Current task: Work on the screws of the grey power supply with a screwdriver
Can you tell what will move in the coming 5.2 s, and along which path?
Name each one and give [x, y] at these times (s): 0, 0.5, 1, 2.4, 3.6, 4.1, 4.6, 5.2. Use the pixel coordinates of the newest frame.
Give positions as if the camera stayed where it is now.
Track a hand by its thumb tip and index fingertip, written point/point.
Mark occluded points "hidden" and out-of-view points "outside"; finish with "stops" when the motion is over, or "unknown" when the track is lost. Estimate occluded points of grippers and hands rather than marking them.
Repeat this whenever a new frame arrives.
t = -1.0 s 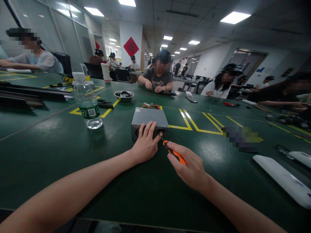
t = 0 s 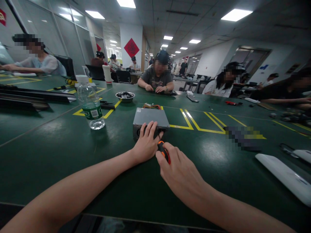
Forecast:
right hand: [164, 160]/[158, 152] [168, 159]/[161, 151] [167, 158]/[162, 153] [166, 158]/[158, 151] [167, 157]/[159, 151] [169, 156]/[162, 149] [169, 157]/[162, 150] [171, 154]/[165, 148]

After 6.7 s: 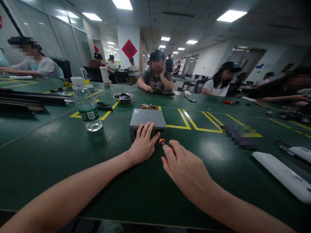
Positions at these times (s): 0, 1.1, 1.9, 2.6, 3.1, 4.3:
orange and black screwdriver: [164, 144] [163, 149] [178, 151] [180, 147] [180, 146] [176, 149]
left hand: [154, 144]/[161, 133] [152, 130]/[154, 126] [151, 134]/[156, 125] [151, 139]/[160, 133] stops
right hand: [167, 154]/[165, 149] [163, 156]/[167, 153] [181, 157]/[180, 154] [184, 152]/[183, 149] [184, 152]/[183, 149] [177, 160]/[172, 155]

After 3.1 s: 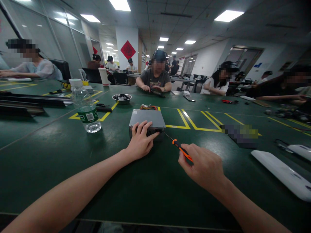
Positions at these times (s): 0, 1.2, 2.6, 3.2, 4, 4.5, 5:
orange and black screwdriver: [179, 146] [174, 149] [173, 149] [172, 149] [175, 148] [175, 143] [172, 147]
right hand: [182, 152]/[182, 149] [176, 160]/[170, 155] [175, 161]/[168, 154] [176, 161]/[167, 155] [177, 157]/[170, 151] [178, 156]/[172, 147] [177, 157]/[167, 151]

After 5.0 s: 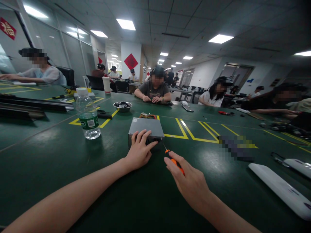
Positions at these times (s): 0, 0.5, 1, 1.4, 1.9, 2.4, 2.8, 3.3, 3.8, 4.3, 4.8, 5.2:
orange and black screwdriver: [170, 157] [169, 157] [169, 159] [170, 156] [171, 157] [169, 164] [170, 157] [163, 162] [160, 160] [162, 158] [163, 157] [155, 164]
left hand: [148, 150]/[157, 142] [151, 150]/[157, 142] [153, 150]/[162, 143] [153, 151]/[161, 142] [154, 151]/[162, 142] [153, 151]/[162, 143] [146, 148]/[152, 144] [146, 144]/[152, 133] stops
right hand: [175, 168]/[165, 160] [174, 168]/[164, 162] [174, 168]/[163, 163] [176, 166]/[165, 159] [176, 166]/[166, 162] [173, 174]/[163, 169] [178, 169]/[172, 165] [170, 173]/[167, 164] [169, 176]/[161, 173] [169, 173]/[162, 171] [169, 172]/[162, 168] [160, 179]/[150, 170]

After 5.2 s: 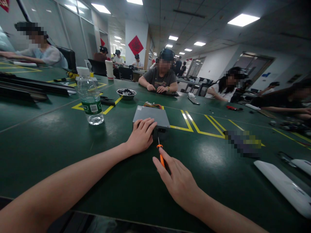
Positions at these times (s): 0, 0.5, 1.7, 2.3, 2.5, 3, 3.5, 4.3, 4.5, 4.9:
orange and black screwdriver: [161, 154] [162, 152] [168, 151] [168, 151] [168, 149] [165, 144] [167, 142] [161, 147] [162, 149] [165, 147]
left hand: [151, 135]/[158, 124] [151, 135]/[158, 124] [152, 135]/[158, 124] [151, 137]/[158, 128] [148, 140]/[155, 134] [149, 140]/[157, 132] [149, 140]/[157, 132] [151, 141]/[160, 132] stops
right hand: [165, 169]/[155, 160] [163, 169]/[156, 162] [171, 172]/[164, 160] [167, 164]/[163, 158] [169, 161]/[163, 156] [166, 154]/[168, 147] [169, 152]/[173, 146] [165, 162]/[159, 150] [166, 160]/[159, 153] [166, 159]/[162, 151]

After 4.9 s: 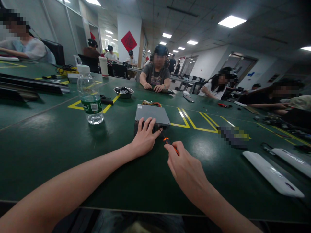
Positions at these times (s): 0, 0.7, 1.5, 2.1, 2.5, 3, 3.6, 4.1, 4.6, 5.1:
orange and black screwdriver: [169, 143] [169, 148] [168, 148] [168, 149] [172, 152] [182, 151] [180, 149] [180, 147] [177, 141] [180, 140]
left hand: [154, 137]/[162, 129] [151, 136]/[158, 131] [156, 127]/[157, 122] [156, 127]/[157, 123] [157, 126]/[157, 123] [163, 140]/[166, 135] [162, 140]/[165, 129] [159, 139]/[164, 128] stops
right hand: [171, 154]/[166, 146] [171, 155]/[170, 149] [166, 151]/[169, 152] [170, 146]/[171, 153] [174, 149]/[175, 155] [184, 150]/[184, 155] [181, 148]/[182, 152] [179, 153]/[181, 147] [183, 150]/[174, 146] [178, 147]/[180, 143]

